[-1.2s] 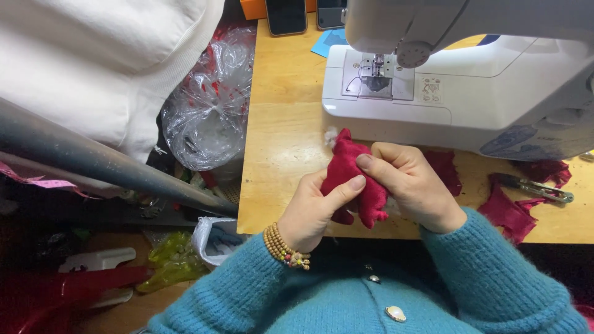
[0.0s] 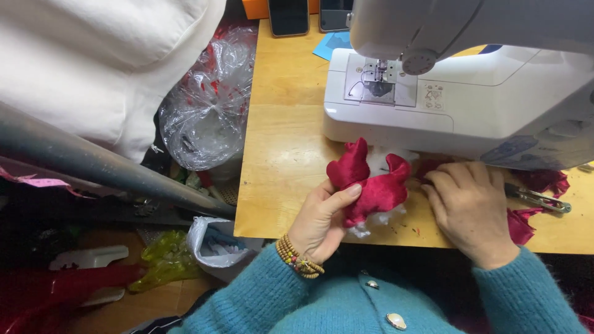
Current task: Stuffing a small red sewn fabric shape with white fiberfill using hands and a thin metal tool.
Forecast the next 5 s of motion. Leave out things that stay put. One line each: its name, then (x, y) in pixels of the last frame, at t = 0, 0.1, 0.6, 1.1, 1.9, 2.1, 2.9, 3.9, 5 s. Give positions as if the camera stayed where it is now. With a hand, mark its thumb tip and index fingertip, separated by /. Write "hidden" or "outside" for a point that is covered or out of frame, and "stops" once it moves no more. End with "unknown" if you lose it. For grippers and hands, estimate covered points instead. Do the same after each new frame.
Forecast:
red stuffed fabric shape: (368, 186) (361, 181) (347, 168) (345, 165) (360, 175) (361, 183) (387, 194) (382, 204) (385, 218)
thin dark metal tool: hidden (425, 173) (404, 217) (390, 230) (412, 216) (408, 217) hidden hidden hidden
left hand: (359, 189)/(359, 171) (354, 185)/(355, 167) (338, 169)/(350, 153) (339, 168)/(350, 151) (352, 186)/(355, 165) (353, 187)/(355, 169) (374, 197)/(365, 202) (372, 191)/(377, 189) (385, 203)/(384, 203)
right hand: (428, 187)/(431, 179) (444, 181)/(444, 175) (425, 233)/(418, 215) (401, 252)/(396, 233) (415, 230)/(411, 214) (413, 227)/(406, 210) (401, 226)/(408, 220) (391, 234)/(391, 232) (401, 237)/(390, 230)

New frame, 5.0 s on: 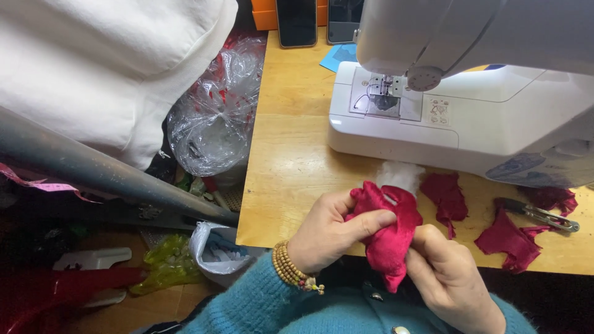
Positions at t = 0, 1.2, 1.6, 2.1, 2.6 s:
red stuffed fabric shape: (388, 232) (389, 219) (394, 217) (382, 212) (381, 215)
left hand: (388, 217)/(387, 217) (379, 210)/(376, 188) (392, 211)/(384, 181) (370, 194)/(365, 178) (375, 196)/(368, 185)
right hand: (403, 251)/(393, 243) (428, 240)/(423, 230) (414, 235)/(412, 231) (403, 232)/(402, 228) (395, 244)/(397, 241)

